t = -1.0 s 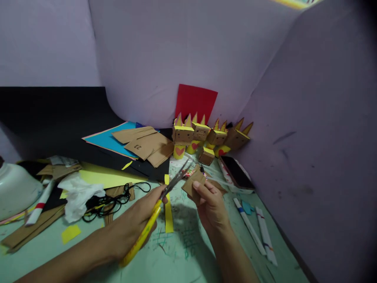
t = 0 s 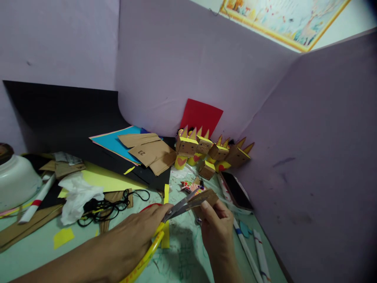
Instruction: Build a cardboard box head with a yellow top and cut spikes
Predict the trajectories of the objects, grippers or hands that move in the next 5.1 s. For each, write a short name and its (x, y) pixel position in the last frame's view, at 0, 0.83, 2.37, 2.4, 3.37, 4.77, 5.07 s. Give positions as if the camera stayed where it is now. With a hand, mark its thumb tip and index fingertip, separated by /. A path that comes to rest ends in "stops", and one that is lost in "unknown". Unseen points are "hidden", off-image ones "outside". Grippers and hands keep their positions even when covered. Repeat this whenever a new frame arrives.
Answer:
scissors with yellow and red handles: (165, 219) (164, 218) (152, 198) (152, 198) (155, 207) (157, 219) (156, 214)
small brown cardboard piece: (204, 199) (203, 204) (210, 197) (213, 196) (203, 198) (185, 206) (183, 205)
right hand: (202, 201)/(201, 194) (200, 206)/(197, 198) (207, 196)/(205, 192) (210, 196)/(208, 191) (202, 195)/(199, 189) (180, 208)/(175, 208) (180, 207)/(176, 208)

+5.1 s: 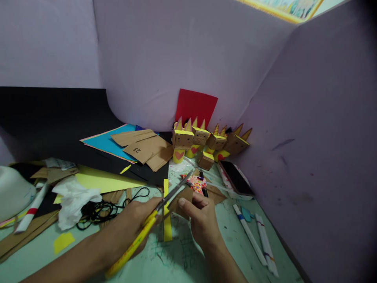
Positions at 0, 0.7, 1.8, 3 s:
scissors with yellow and red handles: (155, 210) (152, 199) (148, 195) (149, 191)
small brown cardboard piece: (181, 199) (171, 206) (167, 209) (167, 209)
right hand: (178, 201)/(174, 202) (168, 210)/(164, 209) (165, 215)/(162, 209) (168, 221)/(170, 209)

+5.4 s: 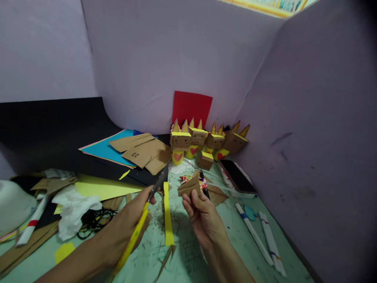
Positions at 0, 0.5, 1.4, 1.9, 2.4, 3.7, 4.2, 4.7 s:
scissors with yellow and red handles: (148, 202) (155, 213) (155, 213) (152, 215) (153, 215) hidden (149, 207) (154, 212)
small brown cardboard piece: (190, 186) (189, 188) (189, 189) (188, 190) (180, 193) (180, 199) (177, 200) (180, 195)
left hand: (155, 212)/(158, 194) (142, 229)/(163, 203) (147, 217)/(163, 203) stops
right hand: (191, 191)/(191, 189) (189, 191)/(188, 188) (188, 194)/(186, 191) (187, 193)/(185, 191) (178, 198)/(175, 201) (178, 198)/(177, 201) (176, 199)/(177, 201) (179, 199)/(177, 199)

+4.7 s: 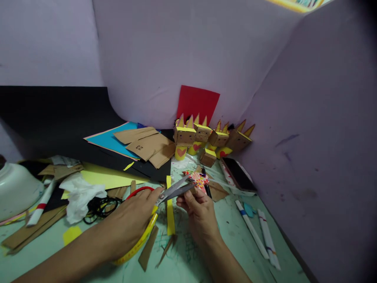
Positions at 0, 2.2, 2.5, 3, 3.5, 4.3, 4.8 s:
scissors with yellow and red handles: (158, 203) hidden (149, 184) (148, 181) (155, 188) (156, 193) (156, 196)
small brown cardboard piece: (184, 188) (182, 192) (179, 193) (167, 200) (160, 218) (172, 199) (170, 202)
right hand: (184, 191)/(181, 192) (182, 188)/(186, 193) (179, 189)/(181, 194) (167, 201)/(166, 200) (158, 215)/(160, 213) (173, 197)/(173, 198) (172, 197)/(171, 198)

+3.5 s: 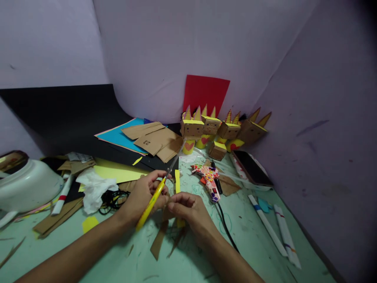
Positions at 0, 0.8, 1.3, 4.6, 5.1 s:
scissors with yellow and red handles: (163, 182) (165, 186) (165, 190) hidden hidden
small brown cardboard piece: (169, 211) (181, 192) (179, 196) (185, 187) (184, 190)
left hand: (168, 198)/(169, 178) (175, 201)/(170, 185) (173, 201)/(172, 185) unknown
right hand: (167, 208)/(169, 206) (182, 190)/(182, 191) (181, 190)/(180, 191) (188, 184)/(190, 183) (184, 186)/(188, 183)

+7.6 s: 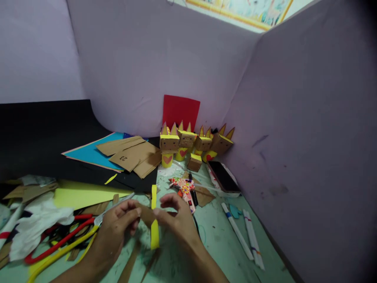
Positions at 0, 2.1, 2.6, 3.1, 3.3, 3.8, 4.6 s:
small brown cardboard piece: (147, 215) (149, 221) (150, 221) (149, 221) (143, 213) (140, 209) (147, 206)
cardboard giraffe figure with spotted yellow tube: (221, 144) hidden hidden (322, 280) stops
left hand: (145, 212)/(141, 213) (148, 214)/(143, 214) (148, 215)/(143, 215) (147, 214)/(142, 213) (139, 209)/(135, 206) (138, 204)/(136, 206) (139, 208)/(134, 211)

